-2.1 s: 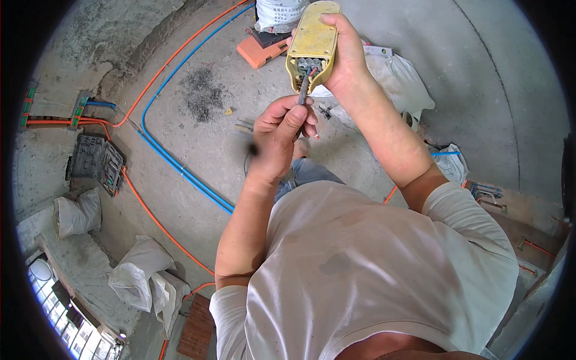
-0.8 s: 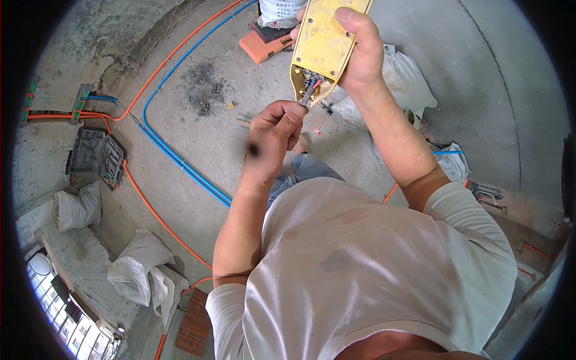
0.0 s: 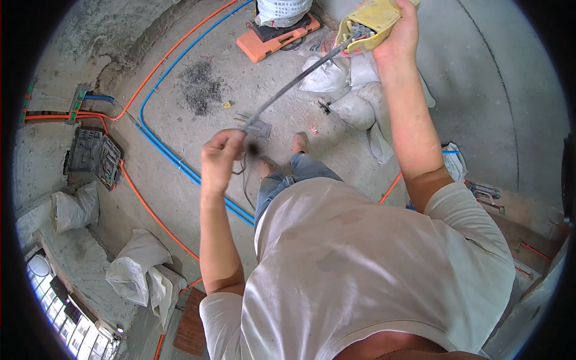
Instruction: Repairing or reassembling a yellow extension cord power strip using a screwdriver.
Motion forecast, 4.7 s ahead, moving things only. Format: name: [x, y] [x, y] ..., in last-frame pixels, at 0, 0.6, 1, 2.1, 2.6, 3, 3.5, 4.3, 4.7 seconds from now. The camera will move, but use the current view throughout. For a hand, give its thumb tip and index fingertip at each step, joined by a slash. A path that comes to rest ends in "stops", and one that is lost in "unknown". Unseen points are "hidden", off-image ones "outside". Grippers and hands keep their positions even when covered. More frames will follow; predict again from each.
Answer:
yellow power strip: [374, 20] [369, 30] [408, 15] [325, 33] [236, 58] [189, 74] [184, 81] [175, 92] [188, 84]
gray power cord: [284, 91] [268, 95] [262, 85] [303, 126] [274, 140] [263, 121] [251, 128] [249, 129] [247, 131]
left hand: [241, 135]/[244, 137] [222, 142]/[224, 147] [200, 165]/[199, 163] [265, 131]/[286, 116] [206, 85]/[266, 61] [176, 104]/[214, 63] unknown
right hand: [396, 0]/outside [385, 10]/[374, 10] [424, 4]/outside [340, 2]/[295, 1] [272, 48]/[254, 72] [271, 130]/[262, 135] [259, 135]/[257, 145] [260, 138]/[256, 150] [252, 146]/[251, 150]

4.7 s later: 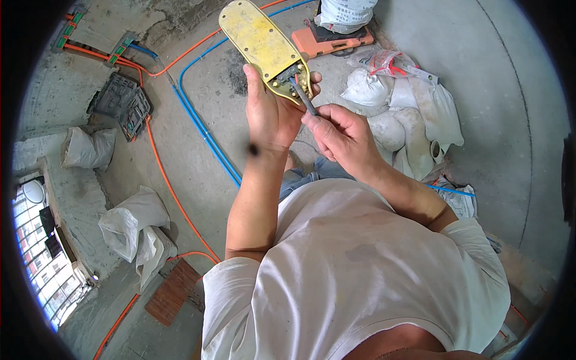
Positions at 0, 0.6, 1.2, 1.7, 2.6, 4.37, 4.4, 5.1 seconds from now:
yellow power strip: [264, 49] [270, 52] [270, 57] [235, 72] [191, 150] [211, 135] [212, 135] [230, 148]
gray power cord: [310, 107] [316, 68] [300, 60] [267, 73] [276, 80] [268, 94] [269, 94] [271, 110]
left hand: [242, 70]/[287, 49] [244, 68]/[288, 55] [245, 72]/[290, 57] [213, 93]/[256, 67] [221, 172]/[202, 124] [225, 146]/[223, 115] [226, 147]/[223, 116] [238, 167]/[231, 132]
right hand: [312, 121]/[307, 126] [328, 65]/[327, 74] [309, 46]/[316, 53] [273, 57]/[283, 63] [278, 74]/[295, 85] [280, 89]/[290, 92] [279, 90]/[291, 93] [279, 106]/[287, 108]

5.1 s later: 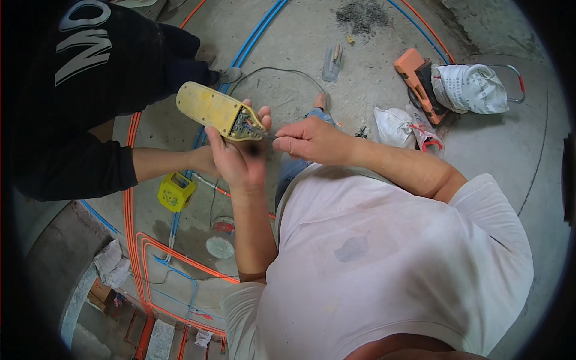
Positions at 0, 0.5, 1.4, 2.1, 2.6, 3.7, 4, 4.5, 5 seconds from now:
yellow power strip: [219, 111] [220, 92] [158, 171] [188, 163] [196, 149] [201, 155] [201, 165] stops
gray power cord: [272, 137] [284, 124] [208, 90] [182, 61] [202, 35] [210, 30] [207, 42] [208, 56] [215, 37]
left hand: [205, 130]/[235, 101] [210, 110]/[240, 83] [174, 157]/[172, 139] [195, 153]/[201, 133] [207, 132]/[215, 112] [214, 136]/[218, 121] [215, 148]/[216, 134] [217, 151]/[220, 136] [220, 149]/[223, 135]
right hand: [278, 146]/[282, 151] [293, 132]/[290, 134] [301, 122]/[294, 115] [259, 134]/[249, 122] [237, 116]/[227, 106] [244, 54]/[232, 57] [229, 47]/[220, 48] [221, 56]/[209, 63] [233, 21]/[232, 7]

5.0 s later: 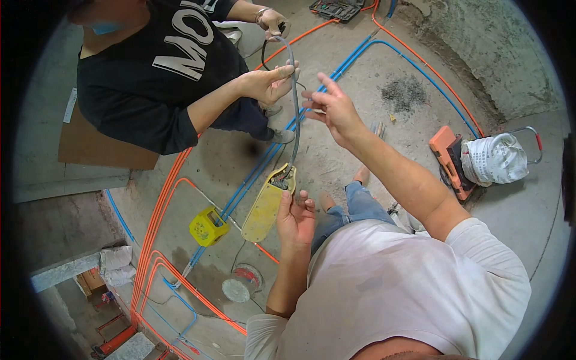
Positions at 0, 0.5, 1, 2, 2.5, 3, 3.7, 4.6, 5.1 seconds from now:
yellow power strip: [267, 204] [268, 207] [265, 211] [246, 204] [235, 200] [216, 207] [221, 200] [232, 206] [231, 199]
gray power cord: [296, 103] [293, 102] [296, 119] [296, 141] [297, 147] [273, 145] [288, 159] [319, 159] [304, 161]
left hand: [284, 194]/[288, 184] [283, 196]/[287, 186] [280, 196]/[285, 192] [245, 202]/[261, 181] [220, 211]/[240, 184] [206, 210]/[220, 193] [205, 209]/[221, 190] [223, 210]/[233, 190] [222, 204]/[229, 184]
right hand: [315, 96]/[312, 82] [304, 104]/[298, 80] [305, 111]/[294, 100] [295, 141]/[291, 149] [296, 160]/[292, 167] [271, 160]/[262, 144] [257, 216]/[252, 208] [271, 209]/[276, 207] [266, 208]/[264, 214]

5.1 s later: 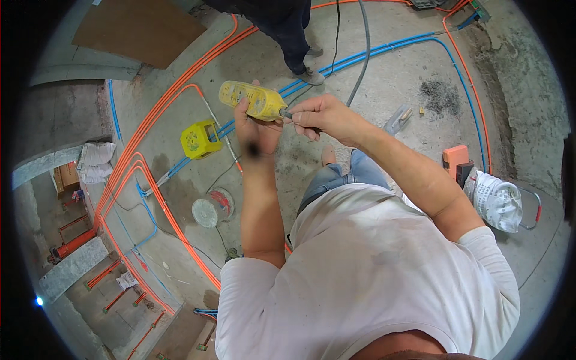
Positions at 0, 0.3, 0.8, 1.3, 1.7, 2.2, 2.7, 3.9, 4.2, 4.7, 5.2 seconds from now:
yellow power strip: [254, 100] [259, 99] [272, 92] [269, 98] [264, 97] [268, 104] [266, 104] [253, 75] [260, 72] stops
gray power cord: [356, 88] [349, 82] [354, 77] [364, 83] [369, 83] [372, 83] [376, 87] [351, 86] [345, 89] [332, 91] [337, 94]
left hand: [242, 100]/[257, 84] [247, 98]/[264, 85] [257, 87]/[277, 80] [258, 94]/[276, 88] [254, 93]/[272, 85] [257, 99]/[280, 92] [259, 101]/[276, 93] [264, 88]/[266, 67] [275, 90]/[273, 64] [275, 89]/[264, 64] [284, 93]/[254, 63]
right hand: [294, 119]/[288, 126] [298, 119]/[288, 117] [305, 110]/[291, 107] [307, 110]/[297, 109] [307, 112]/[299, 108] [307, 117]/[301, 116] [307, 123]/[302, 119] [321, 113]/[313, 115] [323, 118]/[318, 122] [324, 116]/[317, 124] [331, 115]/[325, 127]

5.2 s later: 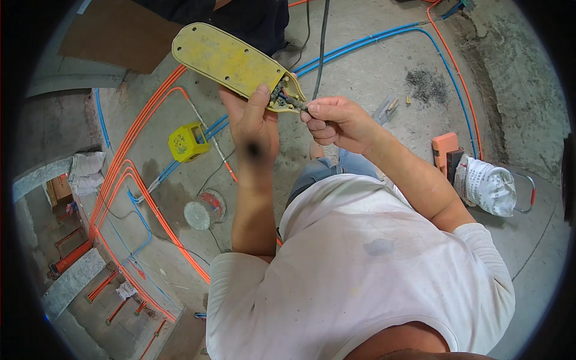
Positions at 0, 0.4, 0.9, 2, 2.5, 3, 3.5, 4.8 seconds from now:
yellow power strip: [236, 66] [242, 64] [253, 60] [254, 61] [254, 58] [249, 65] [266, 65] [449, 162]
gray power cord: [318, 85] [315, 110] [313, 114] [316, 120] [317, 118] [310, 115] [307, 26] [427, 99]
left hand: [262, 88]/[232, 60] [267, 86]/[240, 57] [273, 84]/[253, 55] [266, 75]/[263, 55] [269, 68]/[269, 53] [258, 73]/[252, 58] [284, 93]/[273, 67] [437, 162]/[430, 164]
right hand: [313, 107]/[307, 119] [323, 104]/[321, 119] [320, 113]/[319, 130] [322, 122]/[322, 141] [326, 118]/[325, 138] [313, 121]/[311, 132] [306, 130]/[303, 138] [450, 162]/[441, 158]

